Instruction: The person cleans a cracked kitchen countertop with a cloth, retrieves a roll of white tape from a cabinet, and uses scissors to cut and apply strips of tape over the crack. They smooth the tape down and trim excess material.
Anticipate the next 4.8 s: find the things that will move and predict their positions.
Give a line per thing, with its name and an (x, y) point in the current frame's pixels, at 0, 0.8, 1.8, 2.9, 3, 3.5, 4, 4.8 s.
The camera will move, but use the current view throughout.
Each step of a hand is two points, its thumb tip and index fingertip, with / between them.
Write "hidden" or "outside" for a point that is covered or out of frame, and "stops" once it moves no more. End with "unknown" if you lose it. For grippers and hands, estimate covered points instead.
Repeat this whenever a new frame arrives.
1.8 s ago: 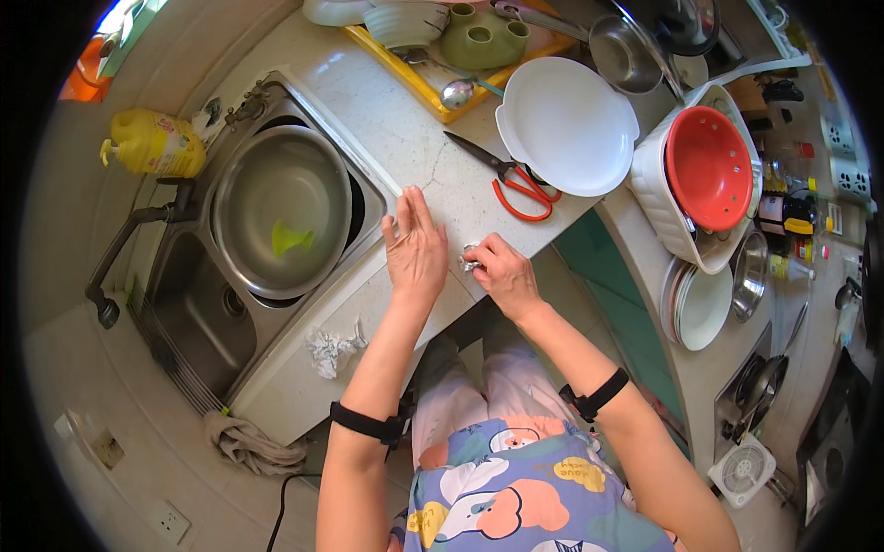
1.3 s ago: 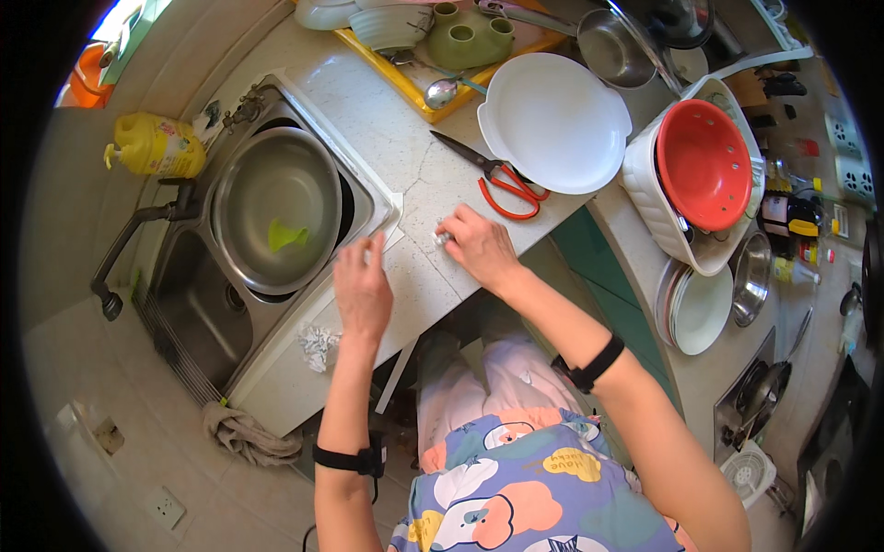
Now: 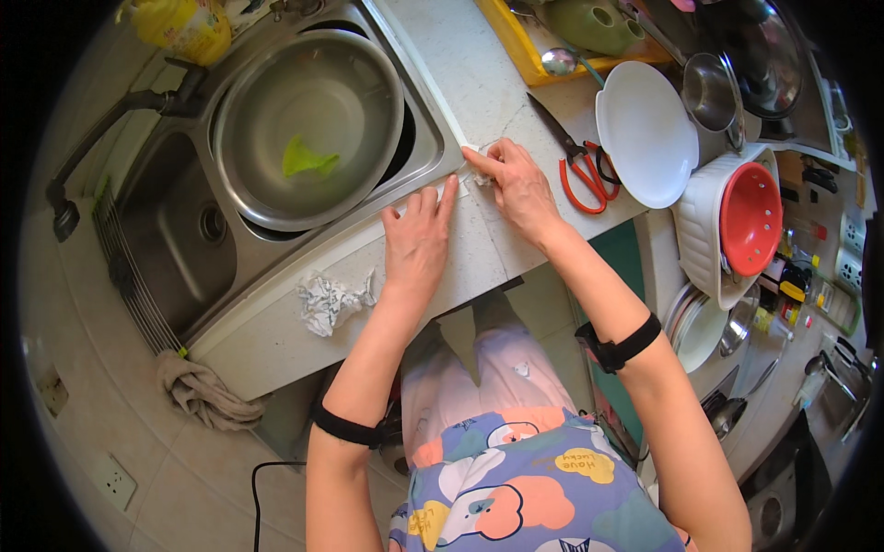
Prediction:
small crumpled white wad: (482, 166) (466, 228) (510, 349) (508, 334) (505, 319) (530, 229) (475, 224) (509, 327)
left hand: (430, 223)/(451, 176) (356, 310)/(359, 278) (457, 245)/(480, 213) (436, 249)/(457, 218) (437, 216)/(460, 186) (433, 242)/(470, 219) (391, 289)/(407, 246) (397, 341)/(411, 312)
right hand: (499, 178)/(469, 150) (483, 233)/(477, 228) (519, 354)/(516, 346) (518, 337)/(514, 328) (515, 322)/(512, 312) (536, 238)/(535, 222) (481, 237)/(479, 229) (515, 333)/(513, 325)

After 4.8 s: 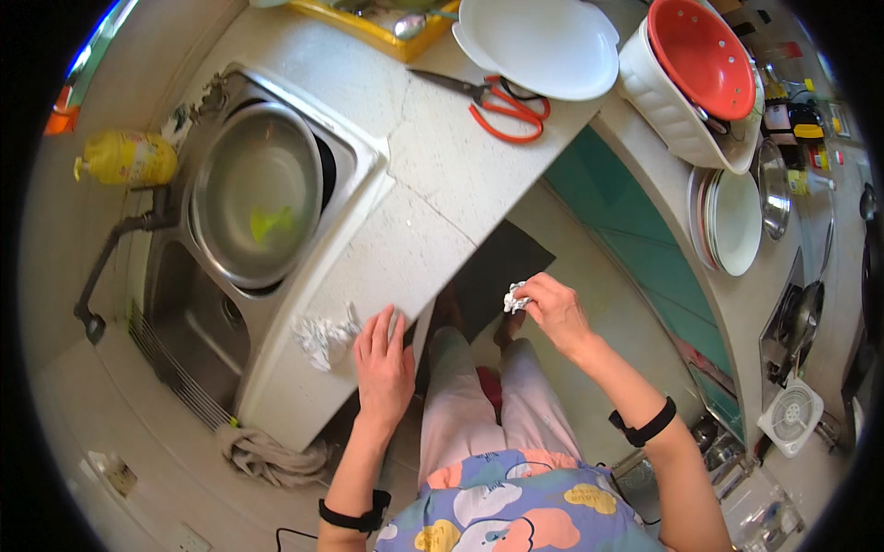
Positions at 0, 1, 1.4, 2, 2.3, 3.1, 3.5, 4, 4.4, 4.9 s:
small crumpled white wad: (515, 298) (527, 380) (423, 376) (416, 398) (370, 377) (450, 360) (462, 334) (469, 227) (312, 57) (312, 57)
teal cabinet door: (418, 349) (418, 349) (418, 349) (435, 303) (413, 312) (427, 275) stops
left hand: (402, 350)/(401, 317) (518, 401)/(518, 379) (435, 388)/(427, 379) (414, 398)/(415, 391) (372, 382)/(363, 368) (453, 363)/(445, 350) (459, 340)/(470, 328) (426, 317)/(416, 294) (362, 346)/(338, 332) (315, 367)/(304, 351)
right hand: (525, 302)/(518, 295) (525, 372)/(523, 369) (468, 387)/(458, 372) (418, 374)/(411, 341) (397, 367)/(379, 329) (476, 383)/(462, 362) (477, 359)/(470, 343) (471, 236)/(478, 219) (401, 119)/(397, 77) (487, 228)/(478, 211)

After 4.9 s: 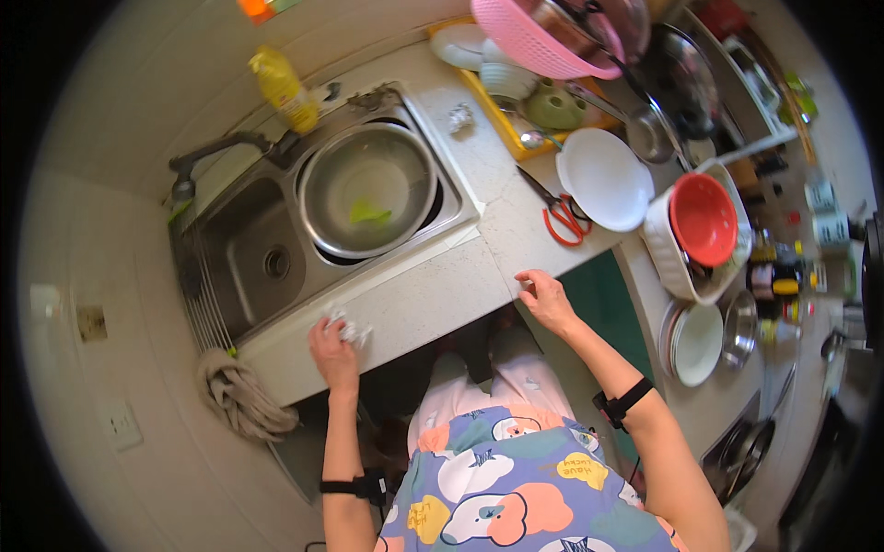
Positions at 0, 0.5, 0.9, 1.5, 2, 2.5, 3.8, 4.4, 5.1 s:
small crumpled white wad: (460, 119) (460, 119) (460, 119) (460, 119) (460, 119) (460, 119) (458, 122) (484, 224) (500, 247)
left hand: (343, 341)/(343, 324) (473, 371)/(478, 364) (568, 422)/(560, 417) (627, 499)/(626, 490) (634, 519)/(631, 516) (580, 446)/(569, 447) (408, 313)/(405, 284) stops
right hand: (522, 294)/(520, 280) (544, 396)/(545, 394) (581, 467)/(580, 466) (583, 524)/(580, 522) (614, 531)/(613, 529) (605, 464)/(604, 462) (461, 127)/(456, 109) (494, 239)/(492, 230) (511, 256)/(508, 247)

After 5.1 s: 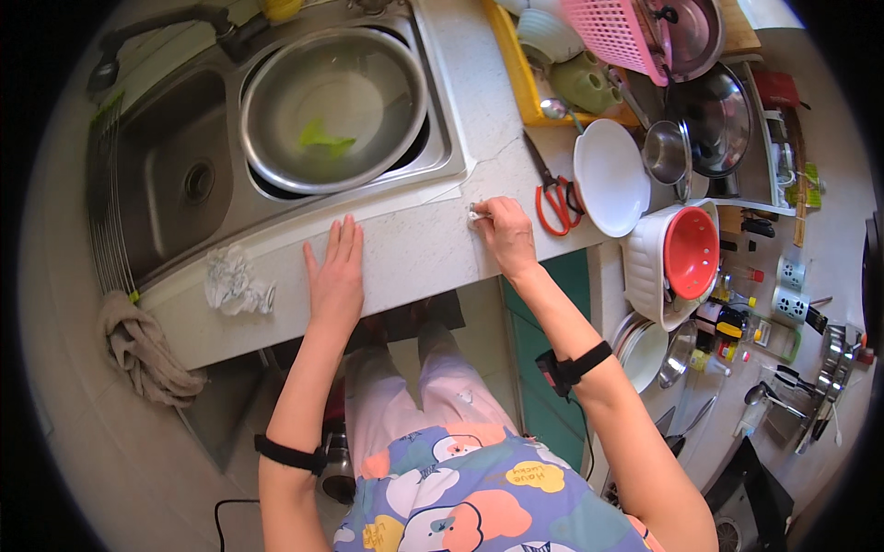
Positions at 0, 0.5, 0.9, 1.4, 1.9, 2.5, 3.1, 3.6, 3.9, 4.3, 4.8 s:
small crumpled white wad: (477, 214) (458, 318) (437, 391) (424, 400) (438, 407) (470, 423) (420, 459) (528, 283) (479, 207) (484, 332) hidden
teal cabinet door: hidden hidden (360, 262) (363, 252) (420, 299) (457, 289) (388, 287) (305, 304) (332, 286) (365, 264) (365, 264)
left hand: (345, 268)/(354, 228) (354, 350)/(356, 338) (303, 286)/(287, 274) (298, 270)/(272, 252) (391, 376)/(388, 371) (474, 396)/(469, 375) (348, 377)/(351, 365) (312, 332)/(295, 309) (320, 327)/(293, 305) (402, 381)/(373, 351) (421, 520)/(403, 507)
right hand: (481, 225)/(482, 214) (483, 285)/(479, 274) (460, 354)/(454, 342) (446, 372)/(437, 360) (462, 380)/(457, 374) (476, 391)/(478, 375) (399, 389)/(404, 367) (488, 238)/(496, 216) (458, 184)/(462, 176) (472, 270)/(473, 269) (310, 405)/(303, 390)

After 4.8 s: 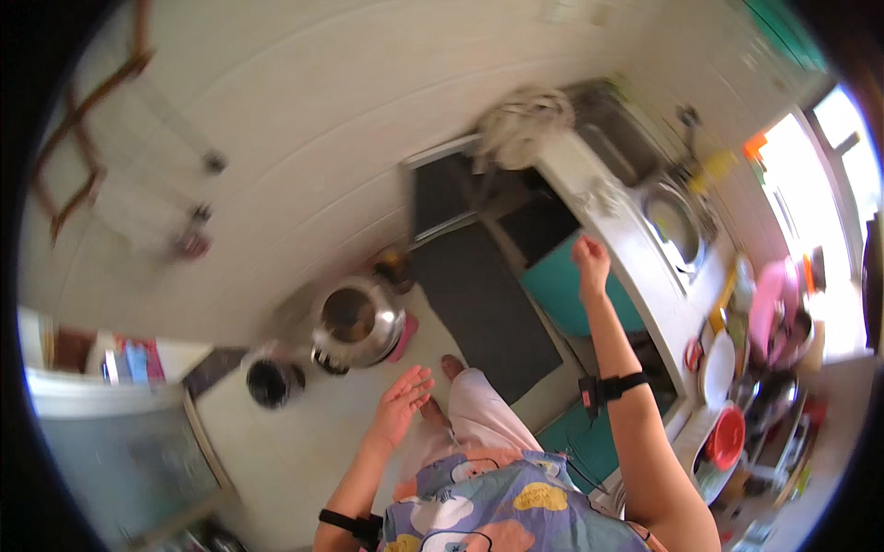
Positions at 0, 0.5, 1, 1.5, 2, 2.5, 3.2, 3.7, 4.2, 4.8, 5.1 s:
left hand: (418, 390)/(419, 368) (322, 478)/(321, 468) (216, 475)/(220, 466) (139, 383)/(145, 378) (109, 283)/(113, 280) (103, 222)/(107, 221) (99, 182)/(101, 182) (83, 201)/(84, 201) (73, 188)/(75, 189) (67, 190)/(69, 190) (66, 194)/(66, 194)
right hand: (577, 247)/(578, 243) (336, 432)/(336, 433) (212, 464)/(216, 462) (142, 362)/(143, 367) (115, 280)/(115, 285) (104, 207)/(106, 211) (115, 158)/(117, 160) (90, 173)/(91, 175) (82, 172)/(83, 174) (72, 184)/(73, 185) (73, 192)/(74, 189)

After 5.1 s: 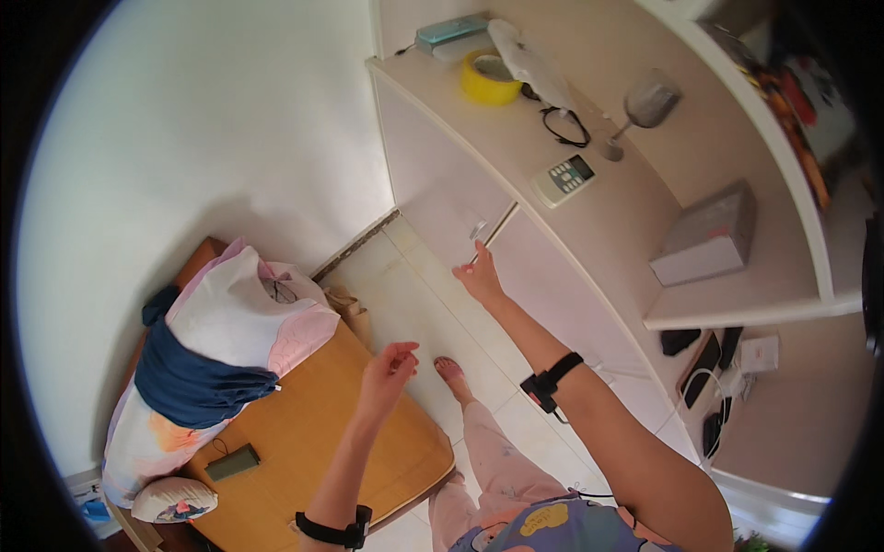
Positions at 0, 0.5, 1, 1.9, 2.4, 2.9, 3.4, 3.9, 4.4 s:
pale pink cabinet door: (439, 172) (379, 169) (343, 189) (349, 167) (419, 205) (419, 205) hidden hidden hidden
roll of white tape: hidden hidden hidden (468, 193) (355, 454) outside outside outside hidden
left hand: (411, 359)/(416, 347) (386, 238)/(387, 199) (312, 233)/(311, 196) (304, 241)/(302, 198) (336, 487)/(320, 461) outside outside outside unknown
right hand: (454, 267)/(476, 242) (369, 325)/(368, 294) (479, 184)/(489, 171) (459, 191)/(473, 188) (369, 468)/(345, 440) outside outside unknown

